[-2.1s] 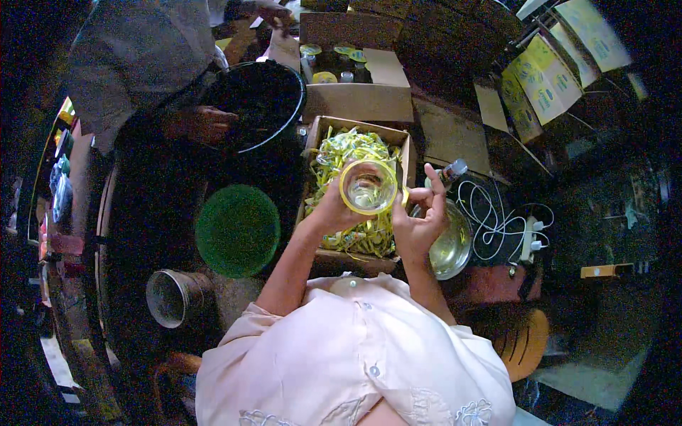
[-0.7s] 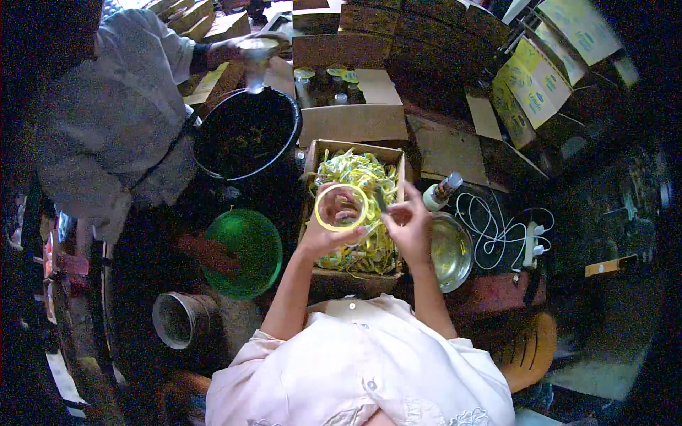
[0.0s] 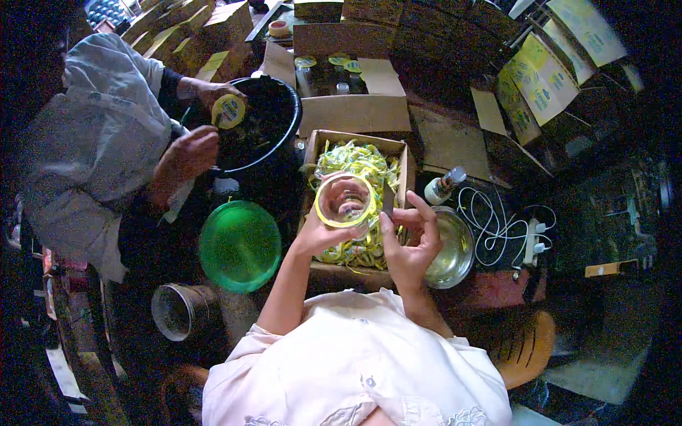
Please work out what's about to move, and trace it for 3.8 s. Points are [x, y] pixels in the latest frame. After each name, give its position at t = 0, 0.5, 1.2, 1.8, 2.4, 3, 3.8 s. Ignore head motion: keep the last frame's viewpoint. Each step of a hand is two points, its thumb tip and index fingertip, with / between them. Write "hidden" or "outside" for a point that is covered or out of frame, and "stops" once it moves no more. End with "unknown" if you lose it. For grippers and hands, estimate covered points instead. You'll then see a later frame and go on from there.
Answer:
clear plastic cup with yellow rim: [345, 201] [354, 203] [357, 207] [348, 207] [340, 202] [345, 194] [347, 220]
small metal knife blade: [387, 200] [389, 201] [401, 188] [383, 197] [394, 189] [398, 193] [374, 222]
left hand: [363, 232]/[351, 176] [369, 234]/[357, 180] [363, 233]/[360, 182] [347, 237]/[354, 173] [306, 212]/[357, 173] [356, 217]/[342, 168] [350, 242]/[334, 193]
right hand: [384, 218]/[407, 193] [388, 213]/[394, 203] [399, 206]/[405, 195] [379, 210]/[386, 199] [391, 207]/[399, 194] [391, 209]/[402, 194] [388, 228]/[389, 221]

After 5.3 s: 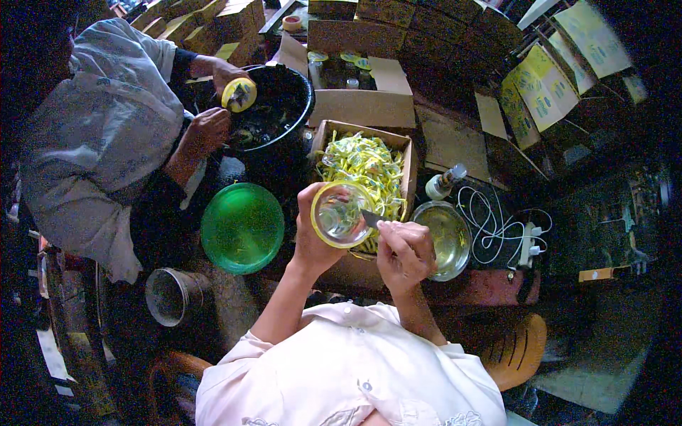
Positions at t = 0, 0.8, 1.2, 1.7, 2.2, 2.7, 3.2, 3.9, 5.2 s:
clear plastic cup with yellow rim: [343, 215] [341, 217] [343, 202] [350, 196] [362, 199] [362, 204] [365, 203] [363, 208] [357, 219]
small metal knife blade: [372, 219] [385, 212] [390, 207] [388, 208] [395, 206] [398, 207] [401, 205] [410, 203] [393, 208]
left hand: [366, 221]/[328, 189] [368, 234]/[329, 190] [364, 233]/[328, 175] [373, 223]/[330, 176] [383, 225]/[340, 175] [382, 233]/[346, 178] [381, 230]/[354, 180] [376, 235]/[354, 178] [375, 243]/[350, 181]
right hand: [383, 230]/[380, 226] [386, 223]/[392, 218] [386, 221]/[395, 216] [380, 221]/[392, 215] [387, 218]/[397, 210] [393, 218]/[402, 213] [397, 218]/[404, 210] [402, 219]/[413, 212] [385, 223]/[395, 215]

